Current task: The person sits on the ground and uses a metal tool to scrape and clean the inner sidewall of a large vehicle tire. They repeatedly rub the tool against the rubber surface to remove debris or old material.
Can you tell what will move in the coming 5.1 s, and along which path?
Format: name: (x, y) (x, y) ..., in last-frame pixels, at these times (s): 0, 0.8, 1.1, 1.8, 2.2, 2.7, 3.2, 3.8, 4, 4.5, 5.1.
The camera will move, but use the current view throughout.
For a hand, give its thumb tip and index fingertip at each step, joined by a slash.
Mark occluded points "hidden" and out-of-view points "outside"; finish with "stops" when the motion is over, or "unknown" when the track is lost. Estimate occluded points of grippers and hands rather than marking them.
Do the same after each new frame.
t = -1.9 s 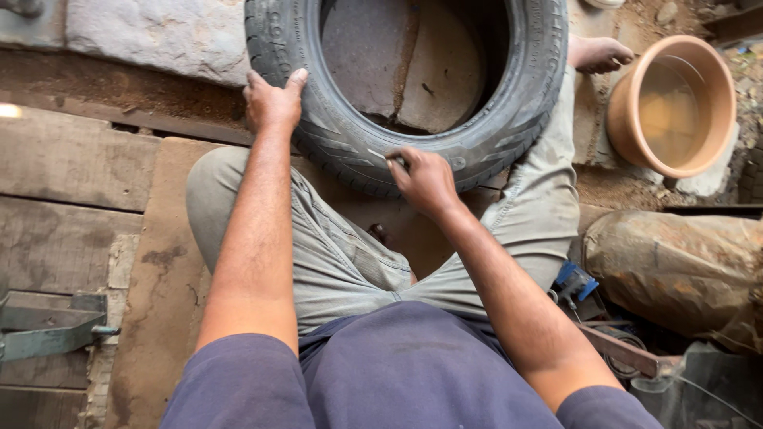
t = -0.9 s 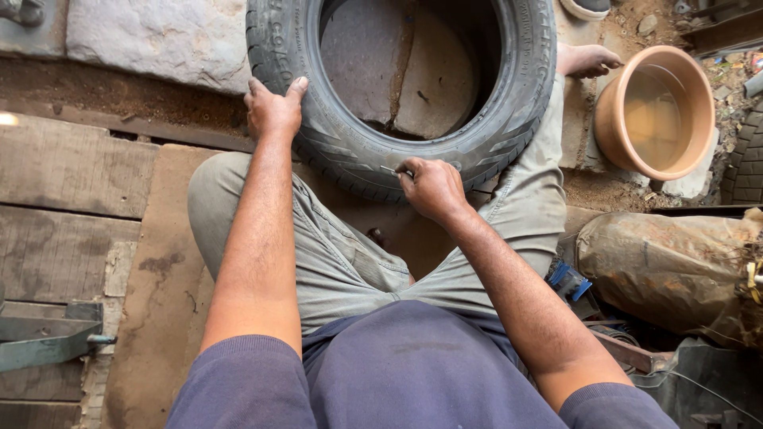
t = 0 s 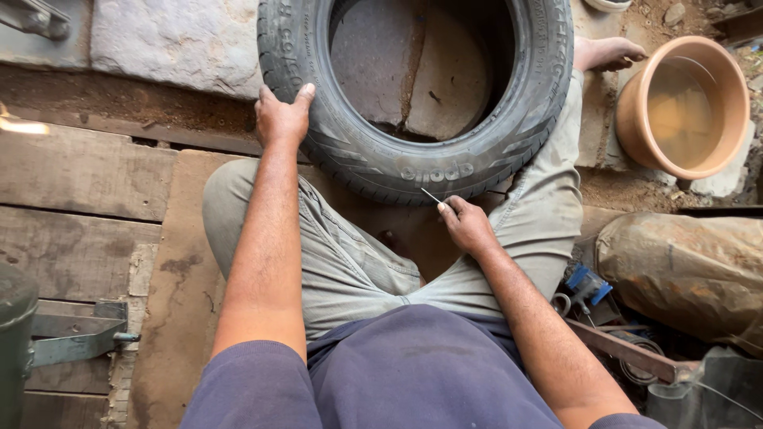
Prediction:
thin metal scraping blade: (434, 198) (431, 197) (432, 198) (432, 197) (432, 194) (454, 177) (458, 168) (449, 169) (459, 168) (451, 167) (457, 170)
left hand: (314, 88)/(258, 85) (310, 90)/(256, 89) (312, 87)/(258, 86) (312, 86)/(258, 86) (310, 87)/(251, 78) (408, 150)/(384, 103) (397, 190)/(391, 112) stops
right hand: (440, 205)/(444, 209) (437, 206)/(440, 209) (438, 205)/(441, 210) (438, 204)/(441, 208) (438, 203)/(440, 207) (454, 190)/(453, 173) (461, 178)/(461, 167) (456, 177)/(454, 171) (465, 174)/(463, 168) (456, 174)/(454, 167) (461, 176)/(460, 169)

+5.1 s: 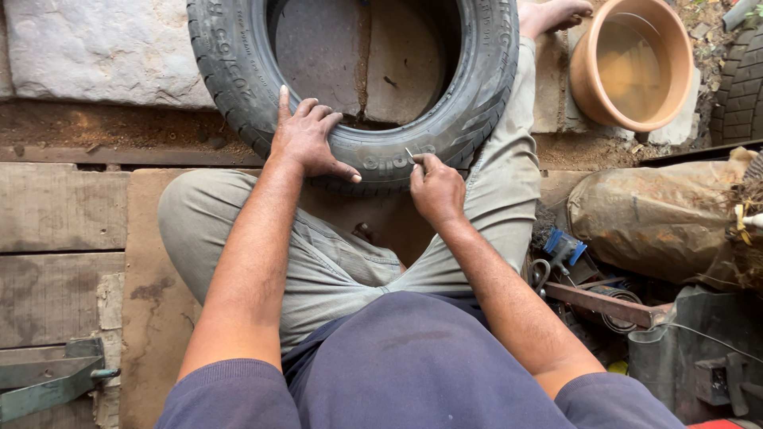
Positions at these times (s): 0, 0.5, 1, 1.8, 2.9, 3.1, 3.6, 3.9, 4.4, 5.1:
thin metal scraping blade: (412, 158) (413, 158) (411, 157) (408, 158) (394, 163) (385, 162) (401, 155) (382, 161) (399, 155) (391, 156)
right hand: (417, 164)/(415, 157) (414, 165)/(415, 158) (413, 166)/(415, 159) (410, 172)/(414, 163) (395, 176)/(398, 168) (393, 176)/(395, 168) (405, 166)/(408, 158) (383, 174)/(388, 165) (400, 166)/(403, 159) (395, 168)/(399, 161)

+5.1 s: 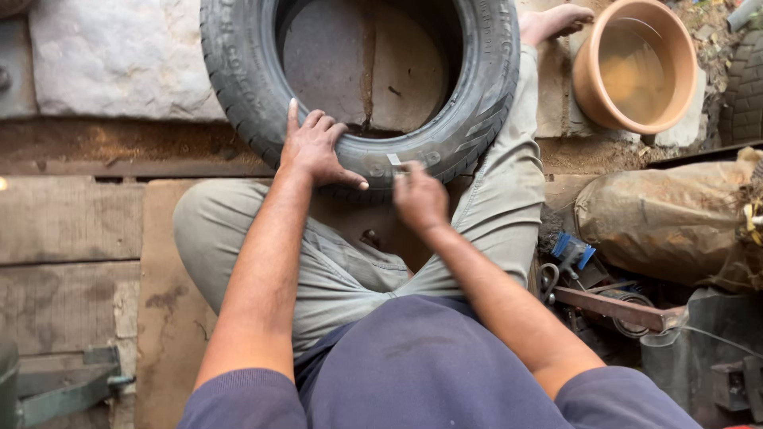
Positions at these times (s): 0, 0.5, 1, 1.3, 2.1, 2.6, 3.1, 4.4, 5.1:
thin metal scraping blade: (396, 163) (407, 163) (438, 149) (439, 149) (431, 151) (406, 159) (393, 166) (401, 165) (421, 170)
right hand: (400, 174)/(404, 168) (413, 171)/(414, 165) (440, 158)/(439, 151) (438, 159)/(439, 153) (431, 159)/(432, 152) (408, 168)/(411, 161) (391, 177)/(395, 167) (402, 177)/(405, 168) (424, 177)/(424, 169)

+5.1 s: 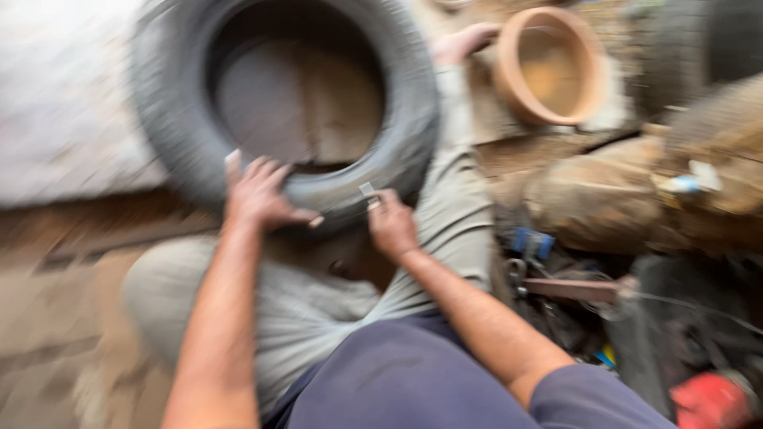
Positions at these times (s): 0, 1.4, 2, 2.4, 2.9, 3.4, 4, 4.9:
thin metal scraping blade: (370, 194) (345, 196) (387, 175) (370, 185) (392, 180) (368, 199) (377, 177) (362, 191)
right hand: (373, 201)/(373, 193) (345, 207)/(349, 207) (392, 183)/(392, 177) (376, 194)/(374, 186) (395, 191)/(395, 181) (376, 208)/(374, 195) (378, 194)/(376, 172) (361, 200)/(359, 188)

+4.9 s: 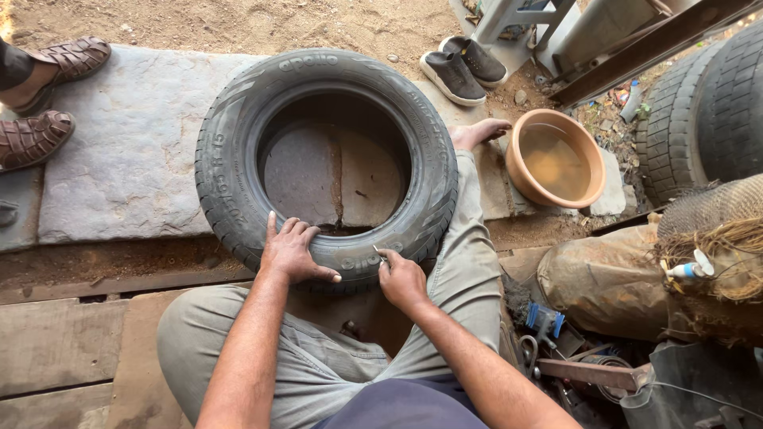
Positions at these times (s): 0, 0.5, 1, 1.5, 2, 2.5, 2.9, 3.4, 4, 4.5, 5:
thin metal scraping blade: (380, 254) (377, 252) (349, 258) (382, 249) stops
right hand: (380, 262)/(377, 251) (379, 261)/(377, 251) (354, 269)/(350, 256) (386, 259)/(383, 247) stops

